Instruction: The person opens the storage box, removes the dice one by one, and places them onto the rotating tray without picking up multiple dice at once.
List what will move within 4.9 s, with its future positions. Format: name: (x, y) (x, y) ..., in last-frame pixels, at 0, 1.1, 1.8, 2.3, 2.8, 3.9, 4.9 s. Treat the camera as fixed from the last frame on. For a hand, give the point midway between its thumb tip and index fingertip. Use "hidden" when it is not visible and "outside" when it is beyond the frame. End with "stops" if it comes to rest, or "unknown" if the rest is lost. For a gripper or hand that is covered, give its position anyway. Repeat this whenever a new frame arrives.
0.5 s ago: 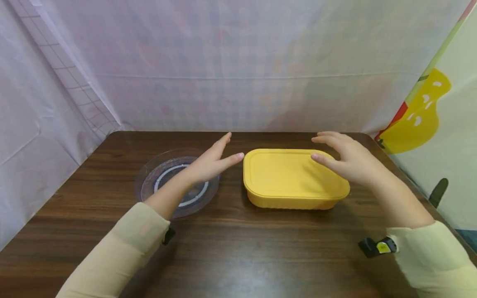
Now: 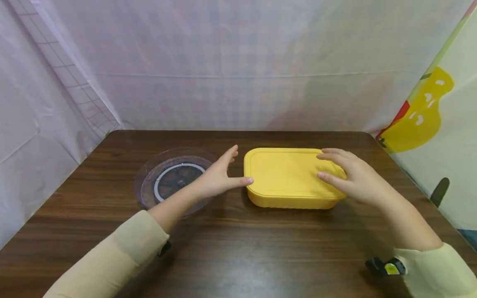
yellow plastic box lid: (296, 172) (296, 172) (296, 172) (296, 172) (296, 171) (296, 162) (300, 142)
left hand: (251, 160) (256, 180) (259, 179) stops
right hand: (321, 166) (319, 193) (319, 192) (319, 192) (318, 191) (320, 181) (334, 162)

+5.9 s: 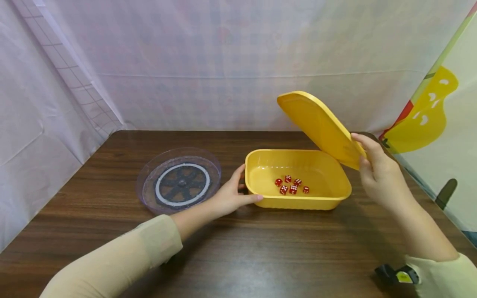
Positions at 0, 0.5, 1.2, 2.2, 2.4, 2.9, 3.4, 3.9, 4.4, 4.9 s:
yellow plastic box lid: (321, 130) (335, 125) (354, 124) (369, 141) (372, 146) (370, 162) (367, 168) (365, 169) (361, 170) (361, 170)
right hand: (361, 148) (376, 141) (395, 137) (409, 147) (410, 151) (406, 163) (401, 170) (392, 174) (382, 182) (382, 182)

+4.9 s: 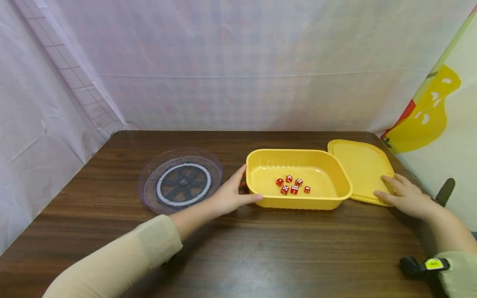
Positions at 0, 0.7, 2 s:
left hand: (261, 177) (261, 175) (236, 162)
right hand: (384, 182) (384, 170) (370, 156)

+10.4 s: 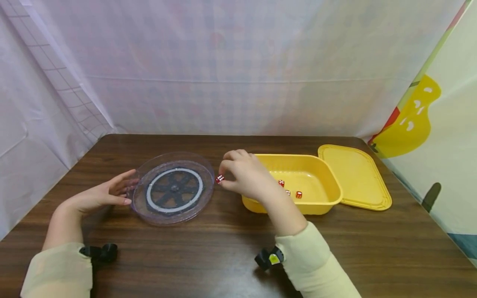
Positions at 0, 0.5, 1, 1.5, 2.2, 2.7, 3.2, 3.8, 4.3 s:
red die with white dots: (220, 179) (204, 185) (202, 189) (201, 192) (201, 197) stops
right hand: (228, 179) (213, 184) (211, 189) (208, 189) (212, 189) (225, 186) (241, 182) (263, 179) (274, 180)

